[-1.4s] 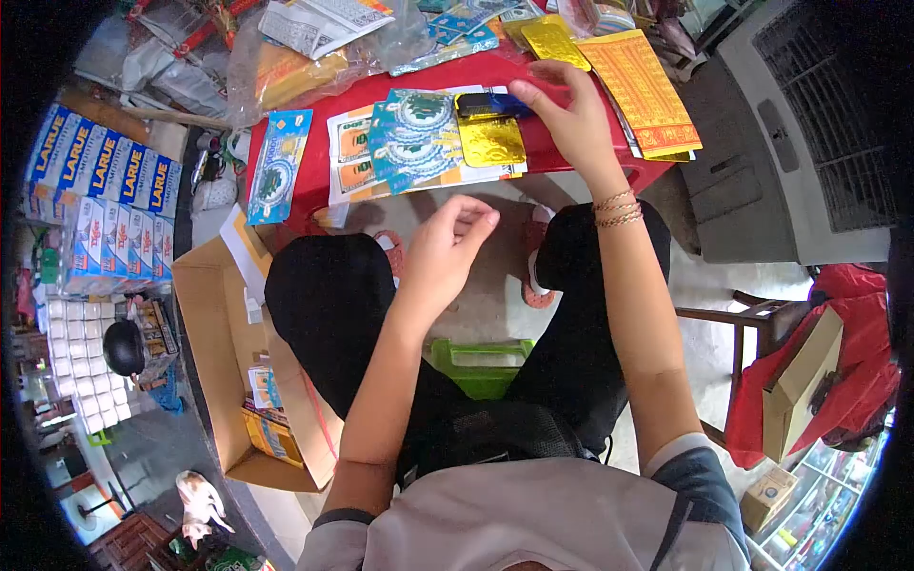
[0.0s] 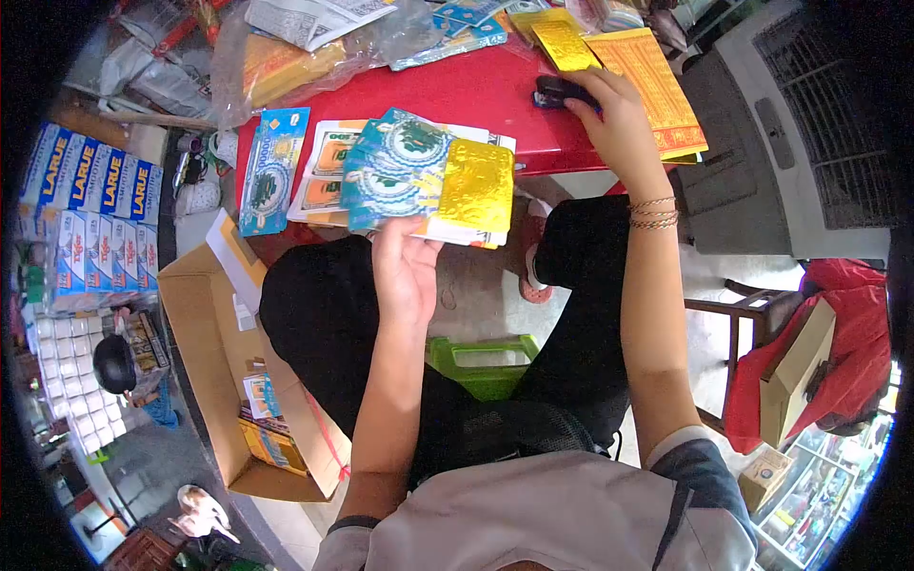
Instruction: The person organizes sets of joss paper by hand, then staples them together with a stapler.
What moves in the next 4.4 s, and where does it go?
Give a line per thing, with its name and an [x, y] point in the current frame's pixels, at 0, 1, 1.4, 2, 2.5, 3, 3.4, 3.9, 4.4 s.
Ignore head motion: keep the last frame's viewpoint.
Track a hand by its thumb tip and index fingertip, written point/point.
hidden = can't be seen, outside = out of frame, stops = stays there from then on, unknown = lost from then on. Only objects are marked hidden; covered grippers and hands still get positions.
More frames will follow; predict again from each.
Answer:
joss paper set: [407, 177] [518, 91] [480, 77] [612, 212] [504, 120] [491, 131] [475, 135] [465, 135] [532, 118]
blue stapler: [563, 94] hidden hidden hidden hidden [598, 95] stops
left hand: [414, 211]/[417, 187] [530, 161]/[512, 116] [503, 161]/[491, 133] [513, 185]/[520, 141] [480, 133]/[450, 104] [429, 117]/[398, 99] [415, 123]/[403, 112] [407, 124]/[394, 111] [521, 178]/[485, 114]
right hand: [570, 102]/[562, 76] [595, 94]/[589, 58] [582, 116]/[571, 67] [635, 133]/[586, 109] [583, 83]/[556, 81] [562, 93]/[538, 91] [550, 96]/[529, 102] [545, 98]/[525, 100] [598, 91]/[561, 72]

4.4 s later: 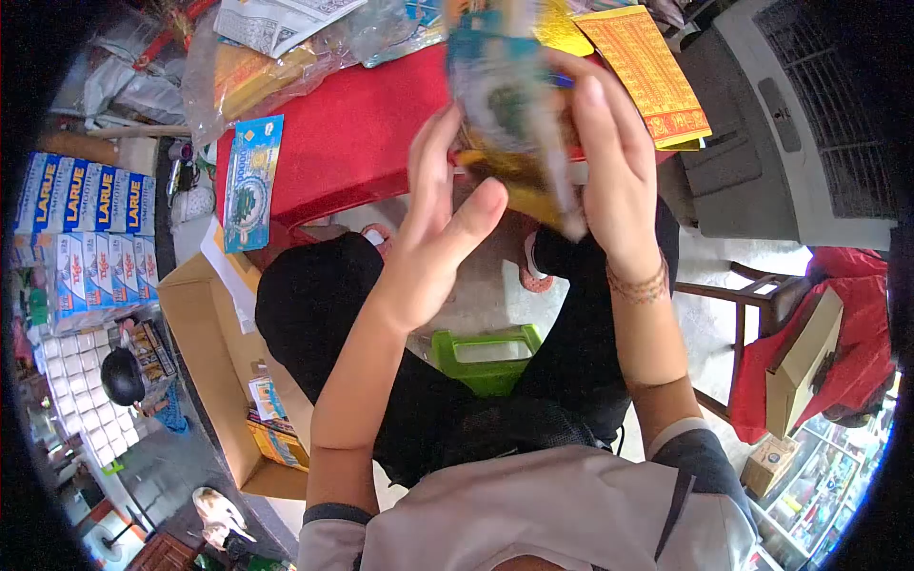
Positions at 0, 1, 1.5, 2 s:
joss paper set: [511, 114] [425, 129] [433, 114] [491, 94]
blue stapler: [561, 80] [556, 79] [588, 64] [639, 51]
gold foil sheet: hidden [453, 174] [476, 170] [499, 162]
left hand: [496, 188]/[458, 113] [432, 178]/[391, 171] [426, 174]/[397, 169] [421, 127]/[369, 81]
right hand: [583, 82]/[541, 60] [551, 83]/[566, 62] [596, 47]/[585, 50] [651, 54]/[632, 54]

